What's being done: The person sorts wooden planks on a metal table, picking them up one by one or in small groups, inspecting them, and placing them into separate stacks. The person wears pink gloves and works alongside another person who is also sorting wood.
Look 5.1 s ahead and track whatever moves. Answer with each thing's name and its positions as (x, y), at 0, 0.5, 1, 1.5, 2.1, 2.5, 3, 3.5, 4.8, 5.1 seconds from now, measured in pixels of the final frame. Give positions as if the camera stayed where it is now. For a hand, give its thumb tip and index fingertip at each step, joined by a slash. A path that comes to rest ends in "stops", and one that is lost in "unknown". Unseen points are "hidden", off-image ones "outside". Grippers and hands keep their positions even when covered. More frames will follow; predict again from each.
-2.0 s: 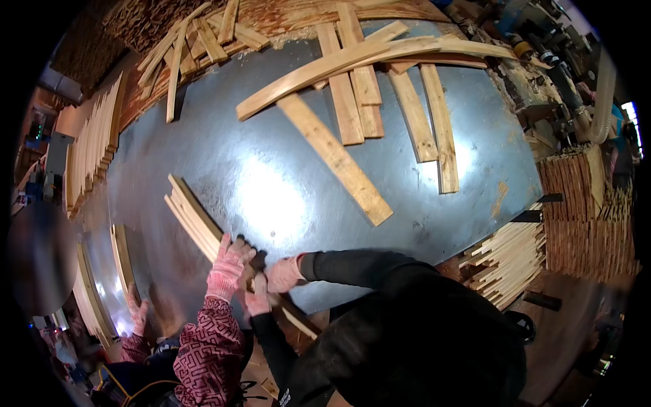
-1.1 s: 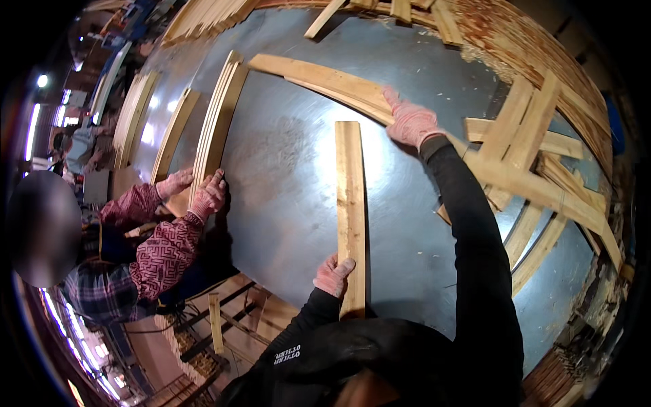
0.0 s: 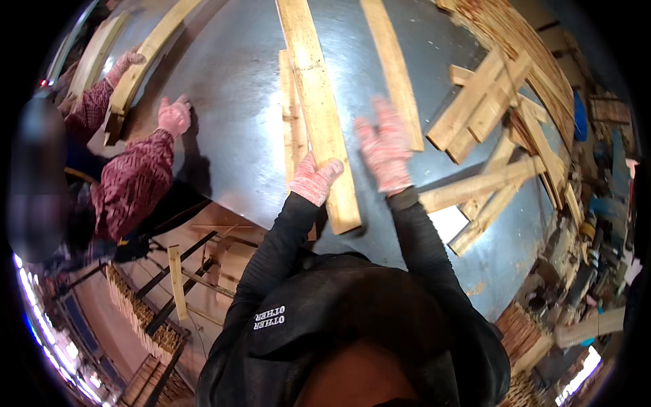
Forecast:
knotty pale plank: (292, 132) (292, 132) (305, 126) (332, 128) stops
long pale plank: (317, 102) (233, 96) (238, 96) (238, 96) (238, 96) (238, 96) (238, 96) (238, 96) hidden hidden
smooth pale plank: (392, 71) (366, 78) (355, 114) (348, 98) (252, 81) (252, 81) (252, 81) hidden hidden hidden
wide tan plank: (466, 99) (466, 99) (466, 99) (466, 99) (466, 99) (460, 92) (408, 60) (229, 47) (182, 35) hidden
small bunch of tan planks: (498, 97) (498, 97) (498, 97) (498, 97) (494, 101) (488, 105) (483, 110) (485, 114) (415, 130) (414, 121)
left hand: (339, 161)/(333, 149) (237, 149)/(226, 144) (313, 182)/(292, 152) (323, 155)/(311, 140) (246, 145)/(217, 125) (425, 144)/(432, 109) (388, 106)/(401, 102) (236, 94)/(228, 97) (402, 165)/(395, 165) (377, 150)/(382, 169)
right hand: (355, 124)/(381, 101) (371, 142)/(390, 118) (372, 168)/(363, 161) (361, 178)/(361, 159) (453, 117)/(489, 130) (456, 141)/(483, 140) (451, 135)/(485, 130) (449, 135)/(484, 130) (409, 194)/(433, 181) (402, 158)/(405, 144)

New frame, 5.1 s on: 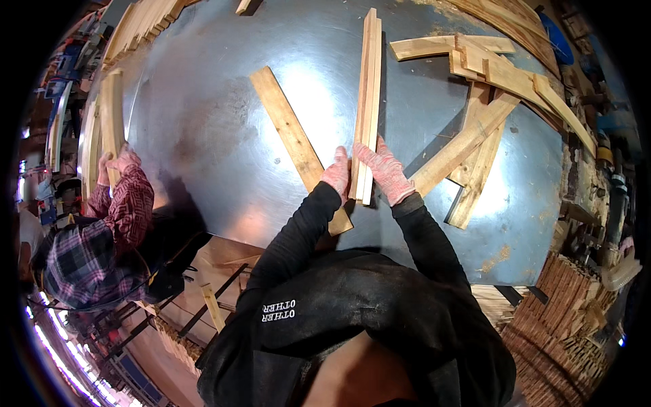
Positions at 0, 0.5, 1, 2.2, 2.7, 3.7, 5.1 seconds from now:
small bunch of tan planks: (366, 107) (347, 101) (287, 104) (145, 137) stops
light wooden plank: (463, 144) (463, 144) (445, 171) (438, 147) hidden hidden hidden
long reddish plank: hidden hidden hidden (410, 153) (322, 176) (287, 176) (267, 194)
bunch of tan planks: hidden hidden hidden (492, 107) (370, 91) (321, 123) (321, 116)
reddish tan plank: hidden hidden hidden (519, 117) (398, 96) (391, 95) (387, 108)
tan plank with dark knot: hidden hidden hidden hidden hidden (407, 93) (371, 115)
left hand: (343, 148)/(358, 163) (347, 173)/(365, 160) (302, 190)/(314, 179) (473, 111)/(456, 87) (368, 196)/(338, 171) (285, 223)/(261, 200) (339, 176)/(342, 167)
right hand: (357, 147)/(364, 132) (354, 138)/(366, 123) (443, 153)/(467, 146) (478, 111)/(479, 113) (368, 167)/(382, 144) (423, 160)/(441, 147) (343, 197)/(355, 161)

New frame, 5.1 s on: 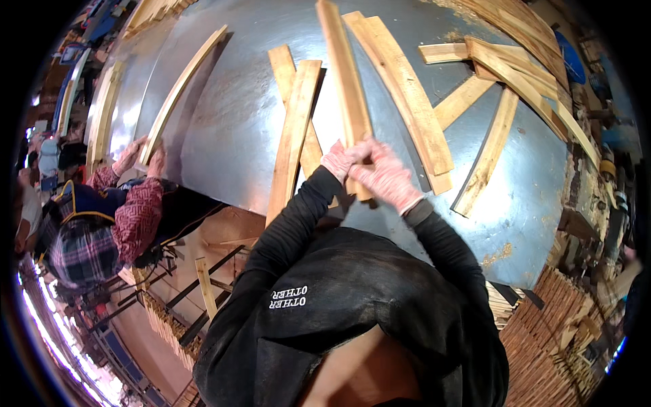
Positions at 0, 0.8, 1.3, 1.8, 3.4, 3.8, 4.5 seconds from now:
long reddish plank: (293, 137) (293, 137) (293, 137) (293, 137) (273, 94) (272, 123) (272, 123)
bunch of tan planks: (346, 92) (224, 86) (247, 103) (202, 90) (257, 13) stops
reddish tan plank: (409, 92) (425, 86) (312, 68) (210, 85) hidden hidden hidden
tan plank with dark knot: (392, 97) (392, 97) (392, 97) (388, 79) (290, 92) hidden hidden
pale yellow plank: hidden hidden hidden hidden (484, 90) (440, 109) (395, 90)
yellowish wooden plank: hidden hidden hidden hidden (536, 107) (536, 107) (475, 90)
left hand: (357, 148)/(360, 142) (229, 145)/(210, 139) (252, 142)/(255, 138) (217, 145)/(205, 142) (273, 149)/(256, 134) (384, 138)/(379, 129) (398, 130)/(382, 120)
right hand: (359, 168)/(373, 138) (446, 151)/(437, 147) (321, 142)/(337, 120) (390, 144)/(415, 117) (491, 117)/(510, 98) (426, 137)/(428, 138) (462, 69)/(458, 55)

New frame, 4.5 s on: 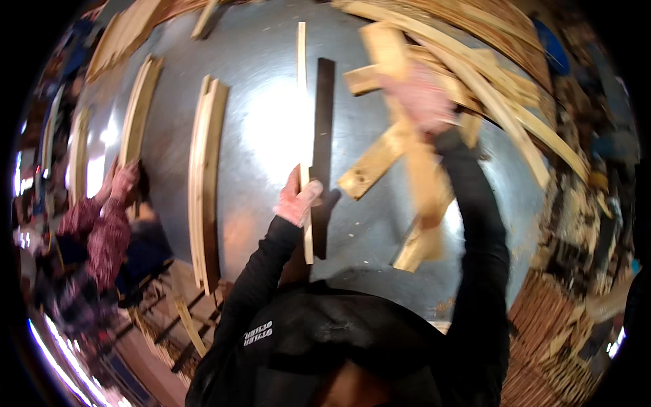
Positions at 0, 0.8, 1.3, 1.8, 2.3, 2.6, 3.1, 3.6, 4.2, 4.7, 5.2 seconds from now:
pale yellow plank: (304, 142) (298, 136) (298, 141) (263, 179) (237, 177) (158, 189) (164, 198) stops
yellowish wooden plank: (409, 122) (311, 140) (316, 146) (278, 174) (248, 177) (163, 191) hidden hidden hidden hidden hidden
narrow pale plank: (427, 36) (361, 1) (307, 72) (287, 133) (242, 176) (163, 194) hidden hidden hidden hidden hidden
wide knotty plank: (374, 161) (374, 161) (374, 161) (374, 161) (351, 206) (355, 208) (309, 170) (370, 119) (345, 164) (307, 156) (302, 154)
rough knotty plank: hidden hidden hidden hidden hidden hidden (506, 106) (506, 106) (444, 105) (383, 164) (486, 310)
bunch of mixed planks: hidden hidden hidden (420, 199) (420, 199) (420, 199) (420, 199) (448, 172) (396, 175) stops
left hand: (318, 185)/(307, 169) (304, 211)/(315, 182) (319, 194)/(327, 174) (284, 193)/(281, 179) (245, 196)/(239, 188) (168, 207)/(156, 208) (300, 241)/(311, 222) (365, 171)/(369, 159) (320, 231)/(325, 211) (302, 217)/(303, 200) (295, 201)/(302, 193)
right hand: (393, 94)/(386, 77) (422, 30)/(428, 14) (381, 100)/(382, 94) (315, 199)/(343, 154) (363, 247)/(378, 206) (361, 246)/(367, 229) (361, 160)/(396, 143) (438, 181)/(482, 175) (449, 118)/(462, 85) (397, 216)/(418, 184) (413, 314)/(442, 315)

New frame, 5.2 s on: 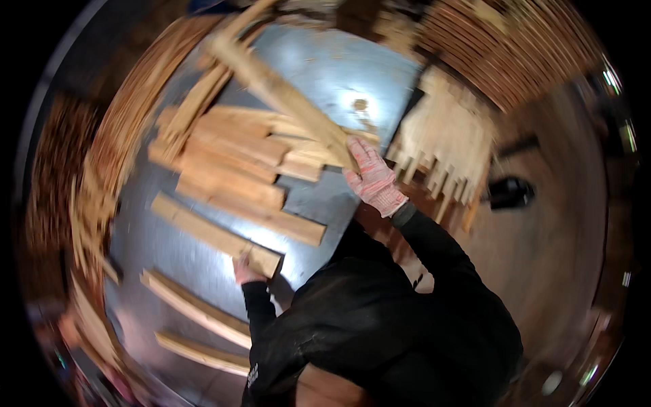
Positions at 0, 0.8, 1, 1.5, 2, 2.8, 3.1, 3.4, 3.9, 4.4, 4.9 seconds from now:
wide knotty plank: (216, 234) (200, 234) (212, 221) (217, 260) (226, 206) (247, 229) (234, 233) (214, 270) (218, 299) (207, 301) (217, 293)
rough knotty plank: (285, 97) (449, 119) hidden hidden hidden hidden hidden hidden hidden hidden hidden
pair of tan planks: (198, 102) (198, 102) (198, 102) (207, 107) (239, 111) (213, 216) (230, 224) (211, 265) (219, 293) (211, 294) (218, 286)
long orange-tan plank: hidden hidden hidden (212, 180) (212, 180) (245, 190) (232, 214) (231, 262) (232, 289) (208, 291) (217, 283)
smooth tan plank: hidden hidden hidden hidden hidden hidden hidden (196, 230) (198, 244) (198, 265) (172, 341)
pair of long planks: hidden hidden hidden hidden hidden hidden hidden hidden (167, 161) (167, 161) (125, 260)
left hand: (249, 253)/(247, 246) (232, 254)/(226, 250) (247, 243)/(243, 238) (269, 278)/(258, 282) (294, 219)/(261, 233) (249, 235)/(252, 231) (245, 234)/(238, 235) (246, 266)/(224, 282) (239, 301)/(223, 318) (250, 298)/(232, 320) (233, 348)/(237, 358)
right hand: (350, 169)/(356, 140) (437, 139)/(439, 136) (457, 97)/(457, 87) (223, 96)/(197, 90) (220, 121)/(213, 121) (210, 198)/(204, 192) (196, 232)/(193, 218) (188, 269)/(190, 257) (261, 243)/(239, 218) (235, 259)/(230, 256) (135, 246)/(117, 224)

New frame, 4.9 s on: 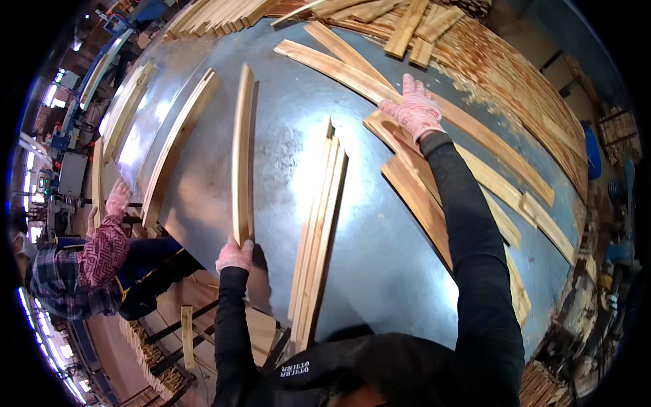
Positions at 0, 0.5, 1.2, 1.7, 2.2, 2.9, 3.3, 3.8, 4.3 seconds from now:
wide knotty plank: (313, 229) (313, 229) (313, 229) (313, 229) (313, 229) (289, 207) (285, 193) (205, 145) (205, 145)
pair of tan planks: (323, 234) (323, 234) (323, 234) (323, 234) (323, 234) (300, 215) (293, 199) (214, 152) (214, 152)
long orange-tan plank: (330, 244) (330, 244) (330, 244) (330, 244) (330, 244) (303, 222) (297, 206) hidden hidden
smooth tan plank: (243, 153) (244, 156) (245, 27) hidden hidden hidden hidden hidden hidden
pair of long planks: (351, 73) (350, 80) (399, 50) (407, 173) (410, 234) (315, 234) (306, 214) (225, 160) (225, 160)
pale knotted plank: hidden hidden hidden (485, 264) (485, 264) (485, 264) (471, 254) (435, 256) (384, 236)
light tan plank: hidden hidden hidden hidden hidden (446, 289) (446, 289) (457, 319) (426, 283)
left hand: (249, 242)/(235, 242) (258, 253)/(251, 253) (267, 61)/(264, 59) (394, 164)/(390, 155) (373, 307)/(371, 281) (305, 289)/(269, 261) (287, 289)/(255, 260) (396, 322)/(400, 303) (356, 309)/(355, 291)
right hand: (382, 106)/(410, 74) (397, 123)/(409, 96) (440, 141)/(456, 114) (414, 217)/(412, 195) (391, 275)/(399, 258) (399, 260)/(439, 242) (452, 308)/(484, 286) (438, 325)/(450, 290) (402, 283)/(432, 255)

